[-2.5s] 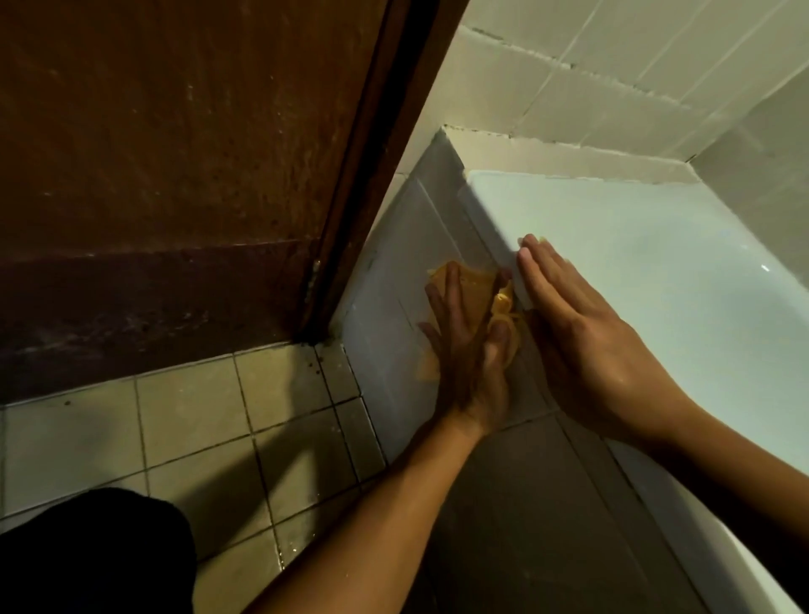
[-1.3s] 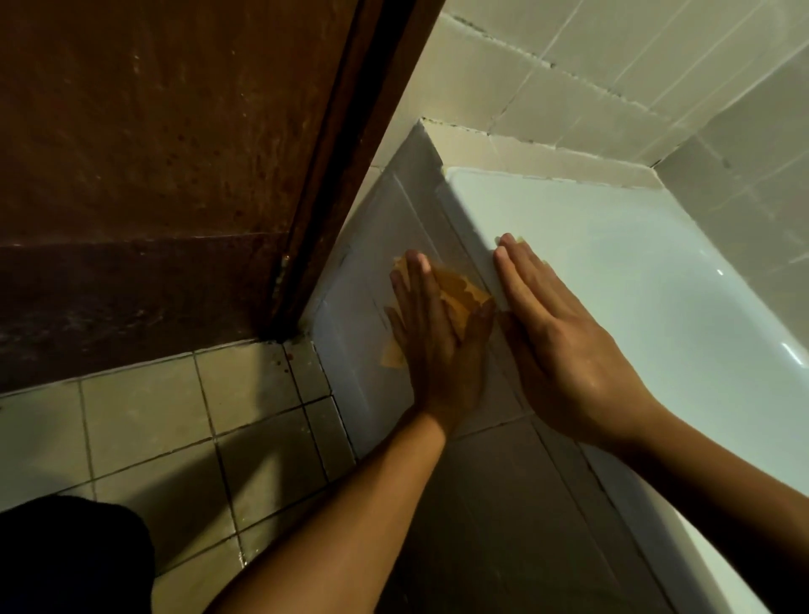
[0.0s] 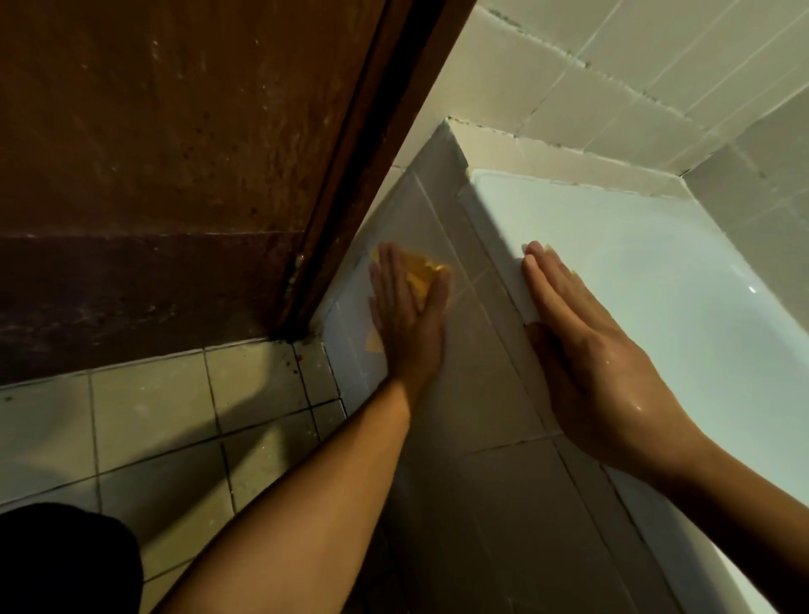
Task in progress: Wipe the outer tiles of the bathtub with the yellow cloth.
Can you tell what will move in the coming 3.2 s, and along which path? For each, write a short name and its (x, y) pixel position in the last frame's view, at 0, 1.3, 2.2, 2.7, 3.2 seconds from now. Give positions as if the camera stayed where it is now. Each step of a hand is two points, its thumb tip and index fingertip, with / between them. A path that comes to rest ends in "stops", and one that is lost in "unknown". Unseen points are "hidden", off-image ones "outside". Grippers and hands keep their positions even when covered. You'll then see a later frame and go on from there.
yellow cloth: (411, 289) (444, 347) (451, 438) (461, 513) (520, 580)
left hand: (447, 272)/(394, 241) (486, 329)/(436, 290) (511, 441)/(449, 374) (513, 529)/(446, 452) outside/(541, 525)
right hand: (544, 326)/(530, 257) (536, 322)/(549, 255) (548, 379)/(578, 295) (553, 373)/(583, 295) (569, 429)/(591, 358)

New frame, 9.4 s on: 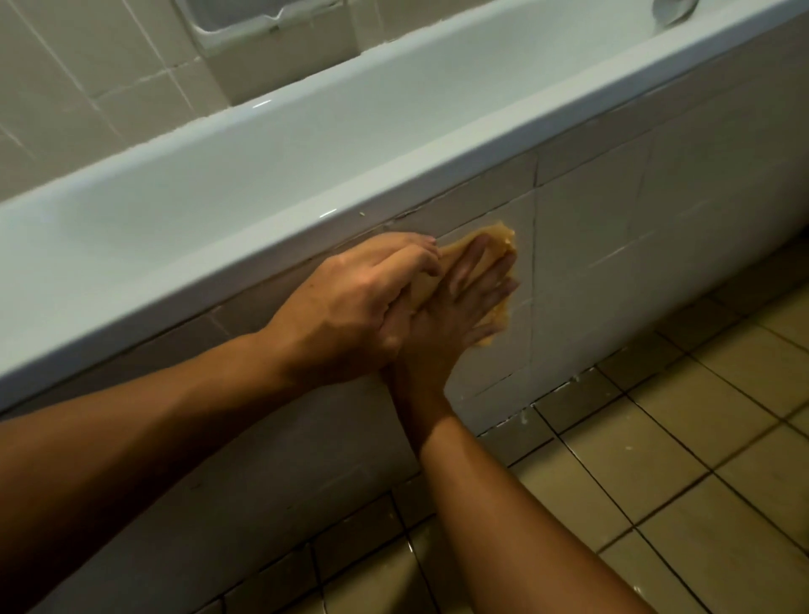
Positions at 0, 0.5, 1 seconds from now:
yellow cloth: hidden (499, 285) (540, 302)
left hand: (427, 269)/(429, 271) (505, 256)/(562, 216) (562, 240)/(618, 205)

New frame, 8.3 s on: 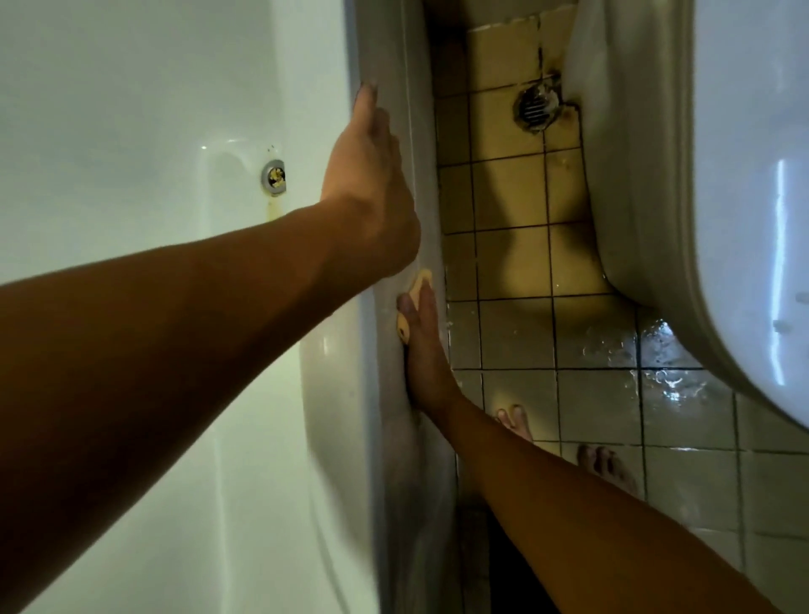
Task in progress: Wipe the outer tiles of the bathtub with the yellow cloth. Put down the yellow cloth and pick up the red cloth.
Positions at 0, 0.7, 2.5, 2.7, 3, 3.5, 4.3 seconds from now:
yellow cloth: (413, 304) (420, 483) hidden outside outside hidden hidden
right hand: (385, 294)/(420, 268) (404, 508)/(419, 447) unknown

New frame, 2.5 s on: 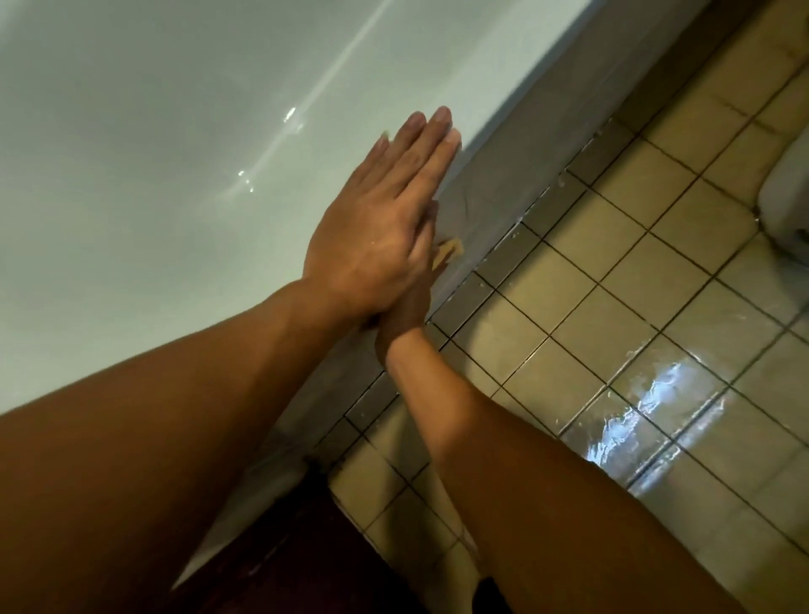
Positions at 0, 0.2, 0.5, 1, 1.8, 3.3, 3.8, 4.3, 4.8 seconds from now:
yellow cloth: hidden (404, 336) (485, 303) hidden hidden hidden hidden hidden hidden
left hand: (433, 200)/(449, 134) (386, 258)/(387, 198) (350, 274)/(381, 237) unknown

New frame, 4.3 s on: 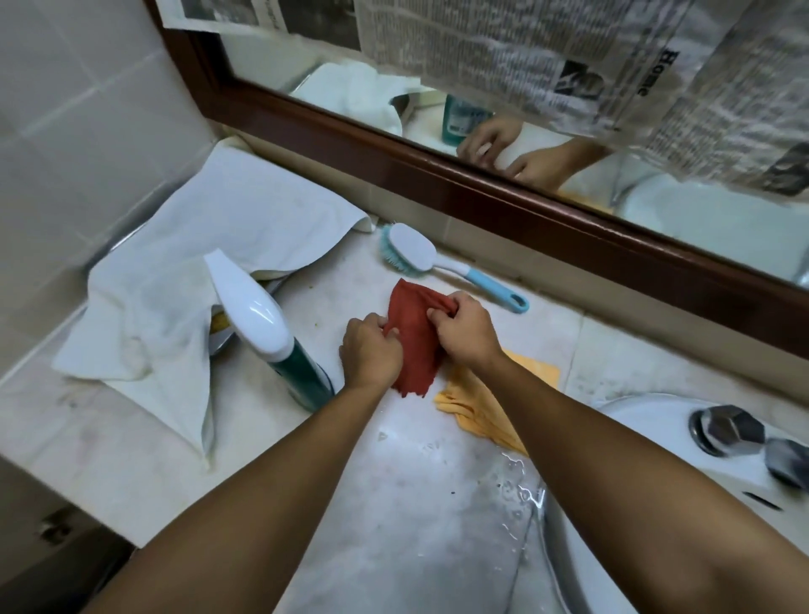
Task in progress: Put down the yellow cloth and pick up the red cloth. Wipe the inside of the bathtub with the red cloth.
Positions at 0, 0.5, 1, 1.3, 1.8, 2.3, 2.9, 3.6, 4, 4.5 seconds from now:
red cloth: (417, 333) (480, 388) outside hidden hidden hidden hidden outside outside outside
left hand: (390, 326)/(384, 324) (456, 378)/(438, 378) outside unknown
right hand: (431, 308)/(438, 314) (521, 364)/(505, 350) outside unknown

